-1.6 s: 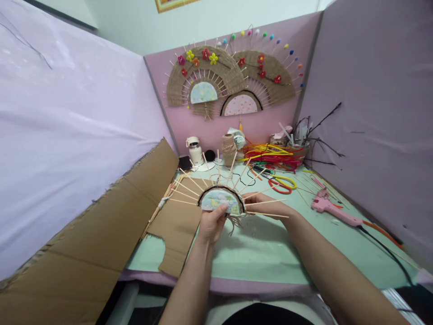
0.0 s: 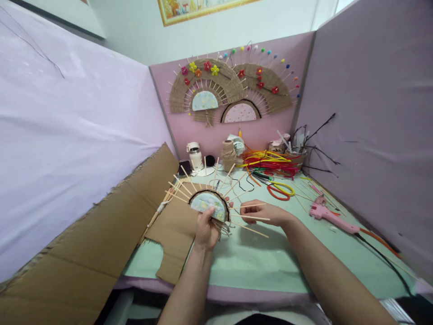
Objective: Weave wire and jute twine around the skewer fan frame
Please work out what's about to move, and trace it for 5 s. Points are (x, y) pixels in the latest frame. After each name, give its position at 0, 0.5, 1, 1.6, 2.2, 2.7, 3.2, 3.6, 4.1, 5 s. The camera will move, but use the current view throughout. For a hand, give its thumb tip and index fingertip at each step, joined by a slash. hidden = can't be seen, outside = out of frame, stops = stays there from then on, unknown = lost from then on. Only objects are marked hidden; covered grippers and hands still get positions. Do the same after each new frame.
semicircular fan frame with skewers: (209, 204) (206, 202) (202, 200) (203, 201) (206, 206) (204, 206) (199, 204) (200, 204) (197, 205) (212, 200)
strand of jute twine: (238, 211) (241, 200) (240, 198) (230, 209) (230, 211) (230, 211) (229, 208) (245, 193) (237, 199) (236, 205)
left hand: (216, 206)/(214, 196) (214, 202)/(209, 192) (207, 200)/(202, 194) (209, 201)/(205, 198) (216, 203)/(210, 199) (210, 202)/(217, 198) (202, 201)/(210, 196) (204, 201)/(204, 197) (203, 201)/(212, 206) (213, 197)/(227, 201)
right hand: (242, 218)/(248, 221) (247, 200)/(249, 201) (246, 197)/(246, 199) (233, 213)/(229, 214) (230, 213)/(228, 216) (232, 212)/(229, 215) (234, 209)/(230, 211) (254, 186)/(255, 192) (243, 198)/(244, 204) (235, 206)/(239, 212)

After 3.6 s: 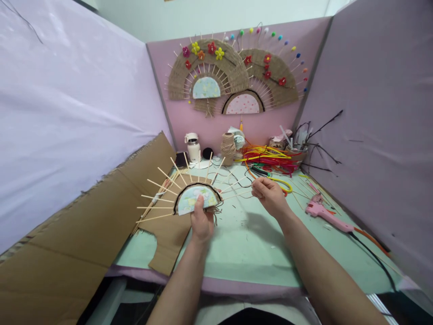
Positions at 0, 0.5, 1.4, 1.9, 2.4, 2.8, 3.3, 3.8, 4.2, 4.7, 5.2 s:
semicircular fan frame with skewers: (197, 197) (194, 198) (209, 194) (215, 196) (215, 196) (210, 195) (206, 193) (210, 195) (224, 203) (222, 203) (220, 202)
strand of jute twine: (244, 188) (236, 193) (234, 199) (237, 194) (240, 194) (242, 193) (247, 191) (251, 195) (243, 191) (245, 190) (247, 190)
left hand: (201, 194)/(201, 189) (200, 194)/(209, 200) (210, 190)/(225, 195) (217, 195)/(223, 194) (219, 196)/(224, 194) (214, 194)/(223, 192) (210, 193)/(217, 191) (214, 195)/(221, 193) (227, 202)/(237, 204) stops
right hand: (254, 181)/(254, 187) (241, 193)/(242, 199) (232, 201)/(236, 207) (237, 193)/(238, 197) (241, 191)/(240, 194) (247, 188)/(249, 193) (258, 187)/(259, 190) (260, 185)/(261, 187) (243, 188)/(245, 190) (246, 187)/(247, 190) (249, 185)/(252, 189)

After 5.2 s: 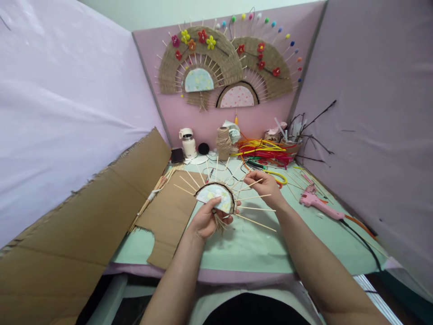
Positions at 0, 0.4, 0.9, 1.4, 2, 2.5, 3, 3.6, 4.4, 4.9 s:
semicircular fan frame with skewers: (216, 197) (211, 194) (216, 199) (222, 206) (220, 205) (217, 202) (229, 216) (233, 219) (226, 218) (228, 223)
strand of jute twine: (242, 183) (249, 179) (245, 183) (239, 184) (240, 186) (252, 181) (234, 188) (236, 187) (247, 182) (249, 183)
left hand: (222, 197)/(231, 197) (217, 194)/(225, 192) (221, 201)/(230, 201) (227, 208)/(231, 195) (225, 208)/(229, 192) (223, 204)/(227, 190) (233, 223)/(235, 213) (232, 209)/(233, 208) (226, 207)/(235, 194) (227, 212)/(238, 201)
right hand: (244, 179)/(247, 182) (259, 173)/(260, 171) (249, 178)/(249, 178) (241, 181)/(240, 184) (243, 183)/(245, 185) (265, 174)/(265, 175) (236, 187)/(237, 189) (239, 184)/(239, 185) (251, 179)/(251, 177) (253, 176)/(254, 174)

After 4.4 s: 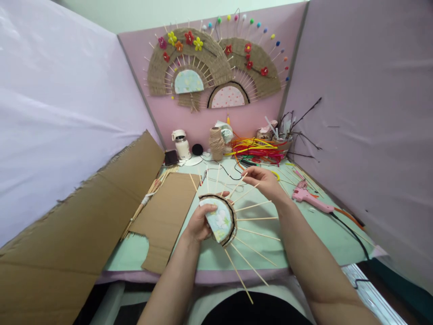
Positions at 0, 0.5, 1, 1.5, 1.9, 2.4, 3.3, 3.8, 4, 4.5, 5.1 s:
semicircular fan frame with skewers: (219, 218) (221, 223) (219, 223) (222, 225) (222, 226) (223, 231) (231, 238) (232, 233) stops
strand of jute twine: (238, 181) (241, 182) (210, 183) (227, 180) (236, 183) (224, 184) (218, 191) (221, 190) (220, 189) (228, 185) (240, 183)
left hand: (218, 208)/(227, 194) (219, 212)/(230, 201) (218, 214)/(225, 203) (222, 214)/(226, 204) (223, 215)/(226, 206) (224, 221)/(229, 211) (230, 216)/(233, 222) (235, 213)/(235, 208) (235, 214)/(236, 204) (235, 215)/(234, 207) (235, 216)/(234, 208)
right hand: (242, 178)/(243, 177) (244, 175)/(246, 173) (209, 182)/(211, 179) (227, 176)/(228, 172) (249, 169)/(244, 161) (225, 182)/(225, 177) (216, 186)/(216, 186) (218, 184)/(219, 184) (218, 185)/(218, 184) (236, 183)/(231, 178) (244, 174)/(243, 166)

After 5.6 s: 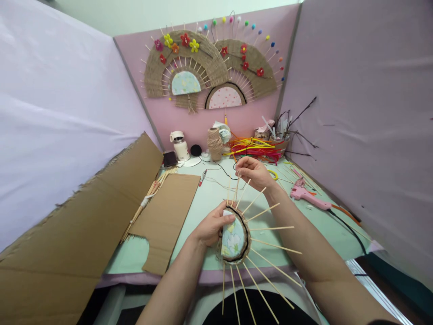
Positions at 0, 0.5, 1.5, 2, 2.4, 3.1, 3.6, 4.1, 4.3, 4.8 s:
semicircular fan frame with skewers: (234, 235) (236, 237) (240, 236) (236, 231) (225, 219) (225, 230) (225, 231) (222, 232) (221, 233) (219, 235)
strand of jute twine: (237, 183) (216, 197) (229, 182) (238, 184) (228, 191) (227, 193) (228, 186) (228, 194) (228, 203) (228, 210)
left hand: (237, 217)/(236, 209) (237, 218)/(239, 212) (236, 210)/(236, 208) (232, 206)/(231, 204) (217, 197)/(214, 190) (214, 201)/(215, 206) (218, 200)/(217, 205) (214, 202)/(214, 199) (212, 203)/(214, 200) (213, 203)/(214, 205)
right hand: (237, 171)/(239, 166) (212, 196)/(213, 192) (231, 174)/(230, 170) (243, 160)/(245, 162) (237, 193)/(240, 195) (240, 198)/(242, 197) (235, 172)/(238, 174) (237, 190)/(241, 190) (239, 207)/(242, 206) (235, 217)/(238, 216)

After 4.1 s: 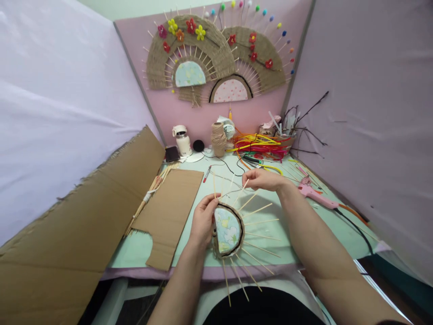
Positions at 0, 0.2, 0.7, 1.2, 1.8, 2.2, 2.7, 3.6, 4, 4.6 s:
semicircular fan frame with skewers: (228, 229) (227, 230) (225, 232) (224, 228) (223, 223) (223, 225) (220, 219) (214, 205) (217, 208) (222, 211)
strand of jute twine: (233, 190) (234, 200) (233, 207) (235, 203) (234, 197) (233, 186) (231, 182) (225, 190) (229, 195) (217, 189)
left hand: (219, 198)/(220, 196) (218, 199)/(220, 196) (219, 200)/(220, 202) (223, 209)/(218, 201) (219, 202)/(214, 198) (220, 204)/(214, 200) (214, 199)/(208, 196) (200, 197)/(196, 192) (204, 198)/(200, 193) (208, 199)/(205, 193)
right hand: (244, 187)/(247, 187) (245, 204)/(248, 203) (241, 215)/(244, 213) (242, 208)/(245, 207) (242, 195)/(244, 195) (240, 173)/(243, 175) (241, 170)/(240, 173) (232, 190)/(226, 192) (231, 201)/(230, 203) (219, 197)/(216, 194)

